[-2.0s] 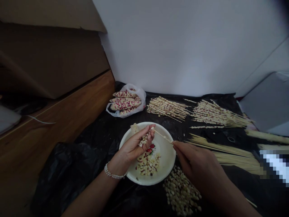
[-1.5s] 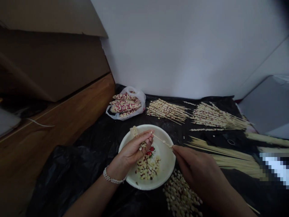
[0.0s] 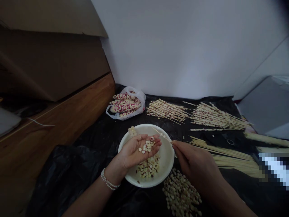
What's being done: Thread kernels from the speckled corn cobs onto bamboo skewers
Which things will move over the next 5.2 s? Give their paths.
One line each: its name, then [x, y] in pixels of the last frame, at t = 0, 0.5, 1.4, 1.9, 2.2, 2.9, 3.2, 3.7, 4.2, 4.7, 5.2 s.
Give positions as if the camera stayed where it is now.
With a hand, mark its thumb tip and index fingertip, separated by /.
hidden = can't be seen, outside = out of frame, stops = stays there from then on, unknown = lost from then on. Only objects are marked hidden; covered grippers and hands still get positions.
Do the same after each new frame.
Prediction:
left hand: [150, 136]/[157, 135] [148, 132]/[152, 132] [150, 135]/[152, 130] [149, 134]/[153, 130] [149, 135]/[150, 131] [151, 136]/[152, 133] [154, 139]/[157, 137] [154, 140]/[157, 135] [152, 138]/[154, 131] [148, 134]/[150, 128] [149, 136]/[149, 130]
right hand: [175, 150]/[170, 146] [176, 149]/[170, 146] [176, 152]/[171, 152] [175, 152]/[168, 148] [175, 153]/[168, 148] [175, 156]/[167, 153] [173, 155]/[166, 151] [176, 149]/[170, 144] [178, 150]/[171, 147] [176, 154]/[168, 150] [174, 155]/[168, 152]

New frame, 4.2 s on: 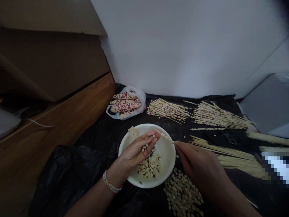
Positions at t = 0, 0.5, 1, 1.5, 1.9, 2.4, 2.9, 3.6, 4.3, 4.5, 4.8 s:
bamboo skewer with kernels: [170, 140] [168, 145] [168, 145] [168, 145] [167, 145] [168, 145] [170, 148] [169, 148] [167, 148] [167, 148] [166, 146]
left hand: [153, 138]/[155, 131] [149, 134]/[151, 128] [149, 136]/[150, 129] [149, 135]/[149, 128] [150, 136]/[150, 128] [149, 134]/[152, 129] [153, 137]/[154, 133] [154, 137]/[155, 135] [152, 137]/[153, 133] [152, 136]/[153, 132] [150, 133]/[153, 130]
right hand: [179, 150]/[173, 147] [177, 154]/[170, 151] [176, 156]/[169, 152] [176, 155]/[169, 151] [176, 156]/[169, 153] [176, 155]/[169, 152] [187, 160]/[174, 155] [186, 160]/[173, 157] [184, 164]/[171, 151] [181, 163]/[170, 150] [179, 160]/[170, 148]

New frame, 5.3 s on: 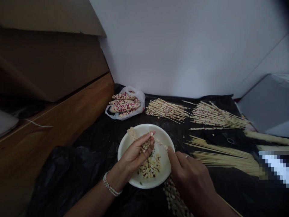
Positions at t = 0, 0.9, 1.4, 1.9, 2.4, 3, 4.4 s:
handful of corn kernels: [145, 146] [147, 146] [148, 150] [149, 156] hidden hidden hidden
left hand: [151, 135]/[152, 132] [151, 134]/[153, 131] [153, 135]/[154, 135] [156, 136]/[161, 137] [139, 123]/[142, 129] [145, 125]/[148, 132] [151, 132]/[155, 133]
right hand: [179, 162]/[168, 149] [184, 164]/[172, 155] [178, 162]/[172, 166] [170, 155]/[170, 160] [177, 162]/[173, 167] [175, 157]/[172, 162] [172, 154]/[170, 160]

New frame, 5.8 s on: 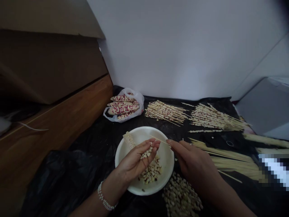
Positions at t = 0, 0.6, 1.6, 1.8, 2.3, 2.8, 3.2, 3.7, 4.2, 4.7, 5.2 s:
bamboo skewer with kernels: [165, 143] [167, 145] [167, 149] [166, 149] [166, 149] [168, 145] [168, 144] [167, 144] [166, 147] stops
left hand: [152, 144]/[154, 138] [152, 142]/[154, 136] [149, 142]/[149, 136] [149, 142]/[149, 137] [151, 142]/[151, 137] [155, 145]/[158, 143] [157, 149]/[159, 142] [151, 145]/[157, 139] [149, 140]/[151, 134] [149, 141]/[150, 135] [147, 139]/[151, 135]
right hand: [175, 151]/[166, 143] [181, 156]/[169, 147] [185, 166]/[171, 149] [184, 166]/[170, 149] [182, 165]/[169, 149] [180, 162]/[170, 147] [181, 159]/[170, 146] [183, 160]/[171, 145] [183, 162]/[169, 147] [184, 163]/[169, 147] [182, 164]/[169, 148]

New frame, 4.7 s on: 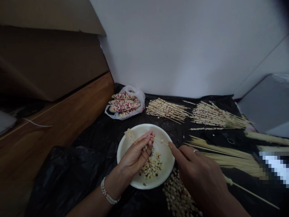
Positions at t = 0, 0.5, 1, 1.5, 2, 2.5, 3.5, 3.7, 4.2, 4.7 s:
handful of corn kernels: [145, 148] [146, 147] [146, 149] [147, 149] [151, 150] [150, 152] [146, 151] [145, 150] stops
left hand: [150, 138]/[151, 132] [148, 136]/[152, 132] [150, 138]/[151, 133] [151, 138]/[153, 135] [154, 141]/[161, 138] [156, 146]/[160, 138] [151, 139]/[153, 136] [151, 138]/[152, 135] [148, 137]/[149, 134] [149, 139]/[148, 135]
right hand: [185, 159]/[170, 144] [183, 159]/[170, 145] [185, 160]/[170, 145] [181, 159]/[168, 145] [182, 154]/[171, 143] [179, 155]/[170, 146] [182, 154]/[170, 144] [181, 155]/[170, 144] [181, 156]/[169, 145] [185, 159]/[171, 146]

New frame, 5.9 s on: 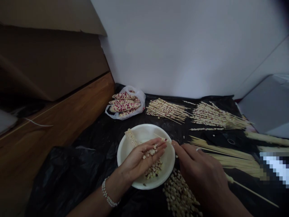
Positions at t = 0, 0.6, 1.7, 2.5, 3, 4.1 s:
left hand: [156, 147]/[160, 139] [155, 143]/[156, 137] [151, 138]/[155, 134] [155, 141]/[158, 137] [154, 140]/[155, 140] [155, 141]/[156, 140]

